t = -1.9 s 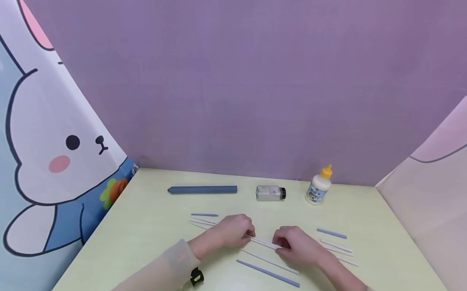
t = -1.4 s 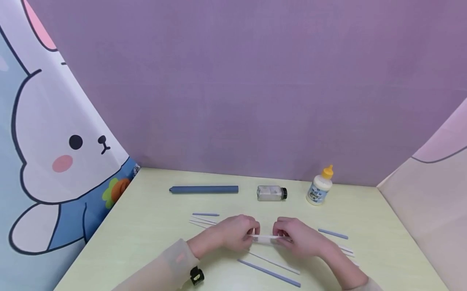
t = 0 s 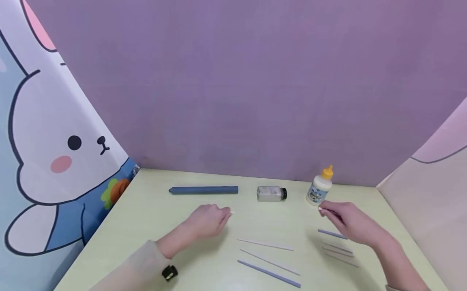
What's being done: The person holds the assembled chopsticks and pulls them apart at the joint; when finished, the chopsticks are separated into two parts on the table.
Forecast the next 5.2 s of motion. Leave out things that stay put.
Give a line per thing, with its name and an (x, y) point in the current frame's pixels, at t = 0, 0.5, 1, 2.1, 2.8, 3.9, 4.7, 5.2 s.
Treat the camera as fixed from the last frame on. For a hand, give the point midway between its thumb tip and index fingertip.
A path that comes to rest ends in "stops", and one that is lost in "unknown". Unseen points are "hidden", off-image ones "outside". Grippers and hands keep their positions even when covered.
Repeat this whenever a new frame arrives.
white stick (first, continuing as one half): (230, 213) (212, 224) (208, 229) (203, 234) hidden (195, 233) stops
white stick half (first): (322, 210) (335, 220) (340, 240) (335, 265) (346, 270) stops
white stick (second, continuing as one half): (266, 245) (266, 245) (266, 245) (266, 245) (266, 245) (264, 245) (265, 225) (264, 226)
left hand: (226, 219) (208, 225) (207, 229) (202, 234) (232, 225) (254, 242) (253, 231) (253, 232)
right hand: (318, 216) (332, 226) (339, 245) (333, 265) (305, 240) (269, 245) (266, 230) (266, 232)

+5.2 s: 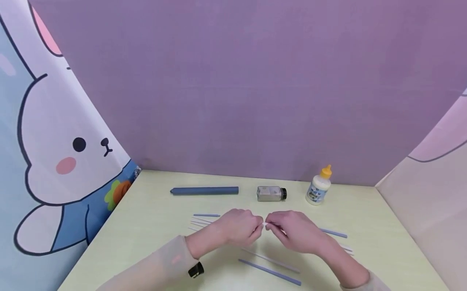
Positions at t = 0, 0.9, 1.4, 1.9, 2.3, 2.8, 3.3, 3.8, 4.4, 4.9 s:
white stick (second, continuing as one half): (265, 224) (267, 233) (267, 239) (216, 221) (210, 227) (207, 235) (205, 239) (207, 237) (203, 235) (200, 233)
white stick half (second): hidden hidden hidden (331, 209) (331, 221) (338, 254) (334, 267) (331, 263) hidden hidden
left hand: (254, 230) (256, 239) (256, 244) (212, 230) (201, 232) (204, 236) (200, 238) (202, 236) (243, 240) (255, 252)
right hand: (267, 230) (271, 239) (275, 244) (331, 217) (329, 226) (336, 256) (332, 270) (329, 266) (297, 250) (279, 262)

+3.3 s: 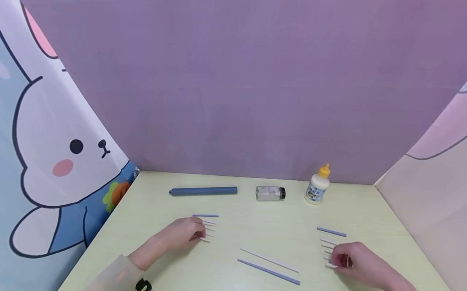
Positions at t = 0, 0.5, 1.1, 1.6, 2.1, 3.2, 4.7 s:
white stick half (second): (333, 267) (330, 263) hidden hidden hidden hidden (341, 275)
white stick (third, continuing as one half): (269, 260) (269, 260) (269, 260) (268, 259) (266, 246) (264, 226) hidden
left hand: (199, 239) (201, 236) (242, 241) (254, 252) (252, 246) (255, 231) unknown
right hand: (331, 269) (328, 265) (296, 249) (277, 262) (276, 248) (267, 232) (315, 223)

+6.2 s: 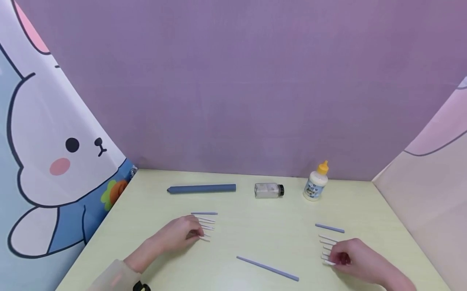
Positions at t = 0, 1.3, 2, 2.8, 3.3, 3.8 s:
white stick half (third): (330, 264) hidden (345, 270) hidden hidden hidden
long thin blue stick: (268, 268) (268, 268) (266, 266) (263, 231) (264, 232) (266, 235)
left hand: (198, 238) (248, 250) (253, 262) (253, 235) (253, 236) (255, 239)
right hand: (330, 267) (284, 262) (274, 271) (267, 237) (269, 238) (272, 241)

